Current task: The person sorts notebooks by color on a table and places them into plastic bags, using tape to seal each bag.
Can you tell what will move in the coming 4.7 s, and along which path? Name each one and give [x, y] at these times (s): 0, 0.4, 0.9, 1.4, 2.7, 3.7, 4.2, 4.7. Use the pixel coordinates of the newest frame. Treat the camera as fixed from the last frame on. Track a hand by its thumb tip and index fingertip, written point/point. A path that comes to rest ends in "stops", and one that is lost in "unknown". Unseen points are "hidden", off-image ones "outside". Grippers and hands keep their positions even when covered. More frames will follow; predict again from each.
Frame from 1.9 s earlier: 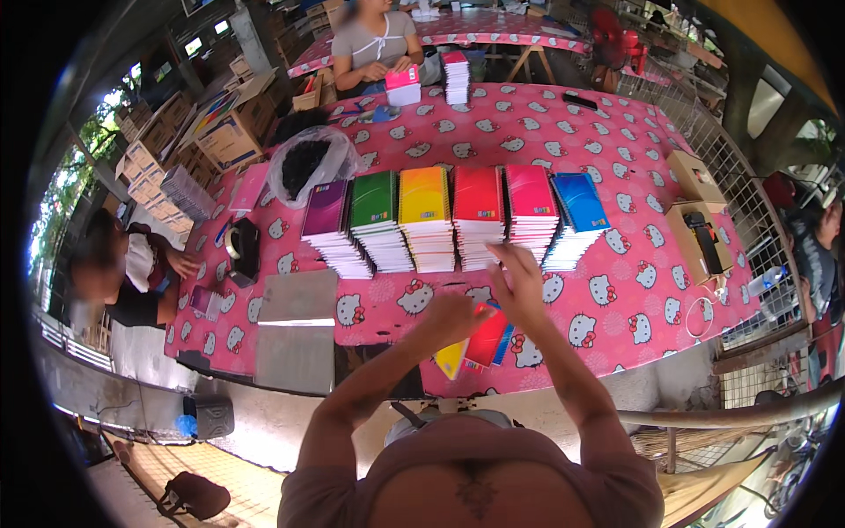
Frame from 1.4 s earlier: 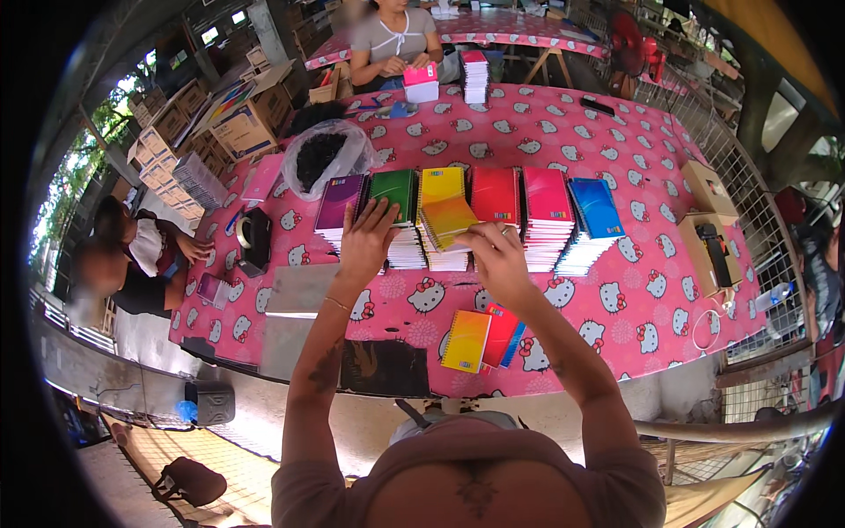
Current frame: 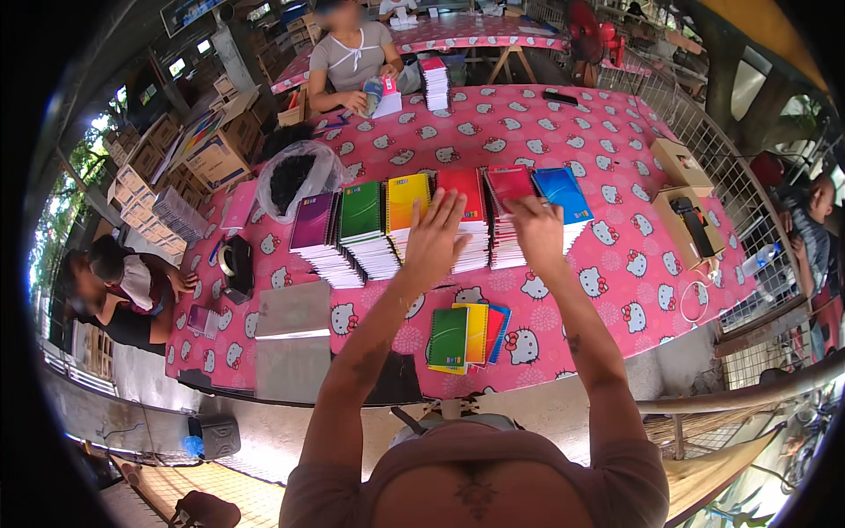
pink spiral notebook: [512, 190] [467, 350] [475, 351] hidden hidden hidden hidden hidden
red spiral notebook: [459, 194] [443, 311] [450, 334] [450, 334] hidden hidden hidden hidden
blue spiral notebook: [564, 194] [564, 194] [551, 213] [465, 347] hidden hidden hidden hidden
purple spiral notebook: [313, 220] [313, 220] [309, 228] [416, 311] hidden hidden hidden hidden
bundle of assorted notebooks: hidden hidden hidden hidden [376, 363] [378, 367] [299, 348] [294, 355]
left hand: [466, 228]/[465, 197] [436, 349]/[439, 332] [307, 262]/[302, 236] [407, 267]/[401, 282] [380, 388]/[365, 349] [389, 394]/[370, 342] [282, 336]/[290, 334] [284, 341]/[292, 352]
right hand: [517, 224]/[516, 198] [492, 330]/[480, 313] [580, 245]/[573, 226] [494, 337]/[482, 329] [392, 386]/[405, 329] [367, 383]/[376, 342] [316, 356]/[325, 340] [301, 352]/[307, 357]

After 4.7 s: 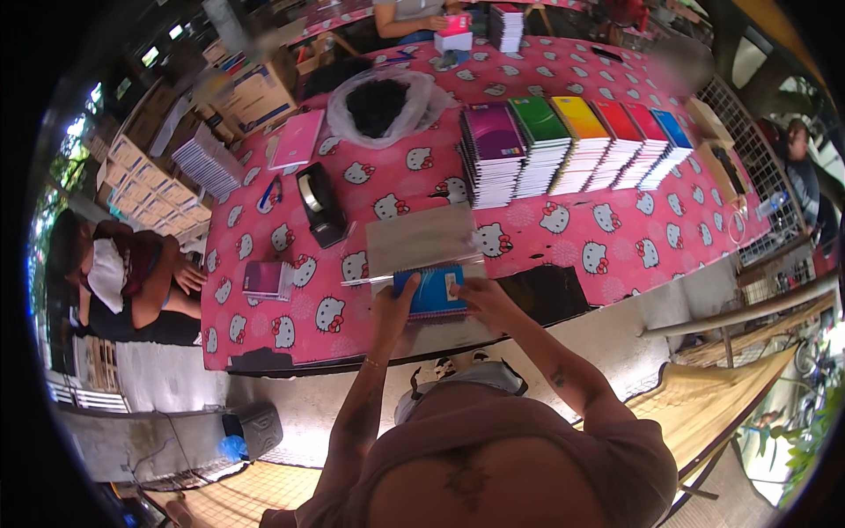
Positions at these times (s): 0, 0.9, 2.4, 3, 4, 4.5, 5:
bundle of assorted notebooks: [429, 292] [428, 268] [426, 263] [424, 263] [425, 265] [425, 267] [443, 260]
left hand: [412, 278]/[406, 294] [400, 333]/[394, 331] [374, 270]/[377, 274] [417, 228]/[410, 221] [411, 256]/[414, 244] [429, 274]/[430, 262] [428, 263]/[425, 247]
right hand: [453, 283]/[449, 290] [465, 334]/[465, 327] [415, 312]/[413, 283] [419, 303]/[411, 280] [419, 308]/[414, 280] [422, 308]/[419, 283] [449, 283]/[444, 261]

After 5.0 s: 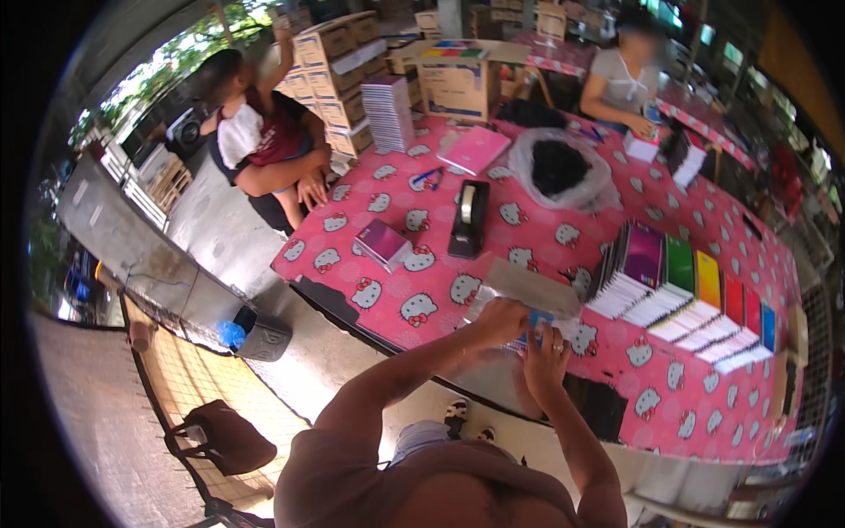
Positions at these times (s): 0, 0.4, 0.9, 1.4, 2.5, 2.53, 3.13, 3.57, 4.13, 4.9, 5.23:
bundle of assorted notebooks: [531, 330] [513, 327] [520, 327] [517, 326] [522, 322] [516, 322] [516, 321] [513, 323] [519, 326] stops
left hand: [518, 325]/[523, 310] [466, 322]/[464, 304] [460, 244]/[462, 245] [520, 323]/[512, 321] [461, 258]/[461, 246] [455, 251]/[455, 240] [463, 259]/[466, 252] [497, 300]/[506, 295] [528, 305]/[545, 282] [505, 335]/[520, 311] [519, 315]/[519, 310]
right hand: [524, 351]/[532, 331] [522, 354]/[532, 335] [525, 355]/[532, 341] [518, 357]/[526, 341] [538, 341]/[538, 319] [537, 337]/[538, 319] [510, 324]/[519, 301] [513, 324]/[528, 294] [515, 348]/[518, 322] [524, 339]/[525, 315] [524, 328]/[530, 316]

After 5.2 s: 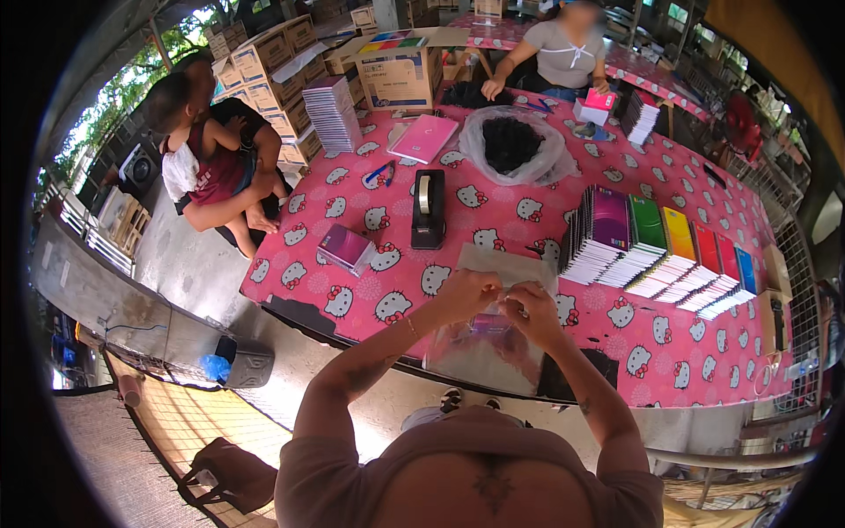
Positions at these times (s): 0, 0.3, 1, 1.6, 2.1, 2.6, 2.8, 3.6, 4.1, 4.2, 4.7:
bundle of assorted notebooks: [495, 313] [504, 305] [494, 311] [493, 312] [496, 310] [505, 309] [506, 306] [507, 327] stops
clear plastic wrapper: [498, 306] [506, 301] [496, 308] [494, 309] [498, 307] [505, 309] [506, 306] [507, 327] [515, 321] [511, 319] [512, 314]
left hand: [498, 296]/[497, 291] [501, 291]/[498, 286] [418, 221]/[416, 223] [413, 243]/[413, 244] [490, 286]/[493, 278] [508, 318]/[513, 281] [502, 314]/[494, 280] [403, 229]/[386, 220] [414, 239]/[414, 237] [415, 243]/[415, 238] [489, 304]/[498, 299]
right hand: [504, 309]/[509, 296] [508, 298]/[518, 275] [506, 298]/[514, 278] [503, 299]/[511, 280] [504, 300]/[513, 280] [525, 301]/[524, 295] [503, 330]/[487, 324] [505, 310]/[509, 287] [493, 327]/[499, 308] [493, 328]/[500, 310] [521, 304]/[526, 290]

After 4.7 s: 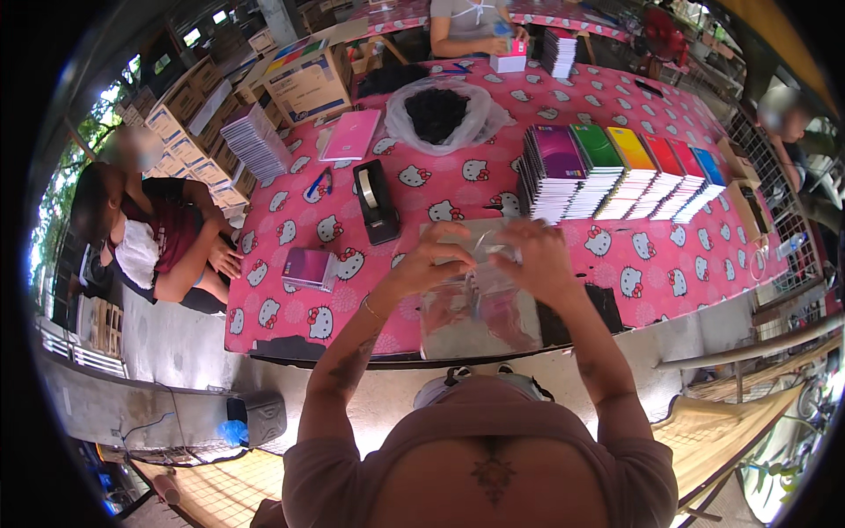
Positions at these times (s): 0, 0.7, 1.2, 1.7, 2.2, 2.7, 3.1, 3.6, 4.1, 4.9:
clear plastic wrapper: [492, 275] [502, 285] [489, 285] [488, 294] [490, 288] [491, 285] [495, 284] [491, 287] [487, 286] [494, 278]
left hand: [466, 273]/[473, 264] [492, 271]/[501, 252] [472, 274]/[474, 257] [482, 293]/[480, 280] [487, 265]/[480, 263] [412, 210]/[402, 201] [378, 217]/[378, 218] [440, 255]/[444, 249] [487, 280]/[489, 238] [486, 275]/[476, 223]
right hand: [498, 262]/[499, 247] [501, 312]/[491, 286] [489, 269]/[484, 253] [497, 289]/[492, 272] [493, 279]/[496, 256] [500, 285]/[495, 274] [502, 280]/[501, 275] [502, 283]/[503, 278] [496, 284]/[497, 274] [499, 276]/[503, 251]

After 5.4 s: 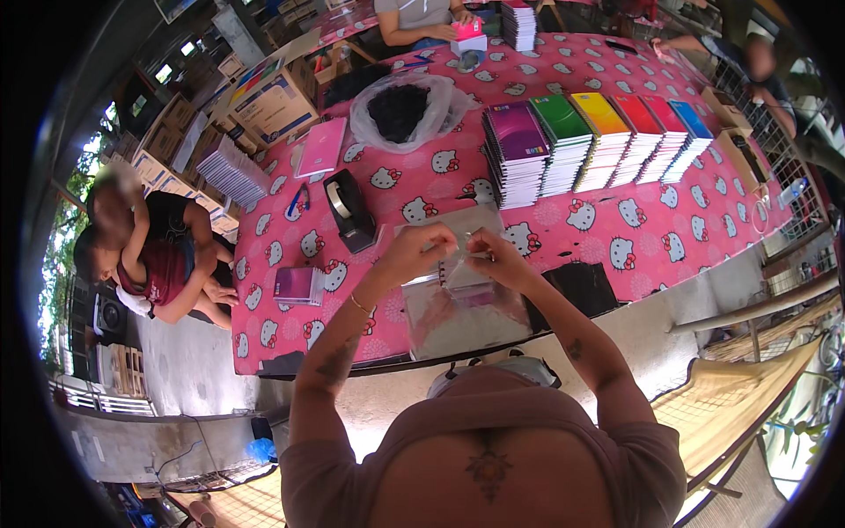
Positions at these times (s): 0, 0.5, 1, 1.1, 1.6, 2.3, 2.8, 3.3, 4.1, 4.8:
bundle of assorted notebooks: [465, 280] [464, 277] [471, 278] [467, 273] [280, 285] [302, 267] stops
clear plastic wrapper: [465, 271] [464, 271] [471, 278] [467, 273] [280, 285] [302, 267] stops
blue spiral notebook: [689, 119] [689, 119] [689, 119] [689, 119] [689, 119] [697, 118] [666, 222] [671, 217] stops
pink spiral notebook: [664, 115] [664, 115] [664, 115] [664, 115] [664, 115] [664, 115] [704, 101] [747, 195] stops
red spiral notebook: [635, 114] [635, 114] [635, 114] [635, 114] [635, 114] [635, 114] [635, 114] [640, 112] [670, 233] [670, 233]
yellow spiral notebook: hidden hidden hidden hidden hidden hidden hidden hidden [611, 112] [643, 246]
green spiral notebook: [560, 117] [560, 117] [560, 117] [560, 117] [560, 117] [560, 117] [560, 117] [560, 117] [560, 117] [625, 259]
left hand: [450, 249]/[448, 241] [448, 258]/[446, 256] [471, 289]/[445, 240] [466, 297]/[438, 257] [271, 283]/[279, 301] [614, 173]/[611, 141] [677, 132]/[689, 118] [645, 181]/[638, 167] [625, 184]/[613, 182] [645, 215]/[630, 216]
right hand: [468, 264]/[469, 248] [468, 265]/[470, 246] [485, 276]/[489, 242] [481, 293]/[484, 252] [481, 273]/[480, 257] [691, 156]/[697, 128] [660, 250]/[659, 234] [646, 142]/[643, 123] [630, 145]/[626, 127] [647, 214]/[639, 207]

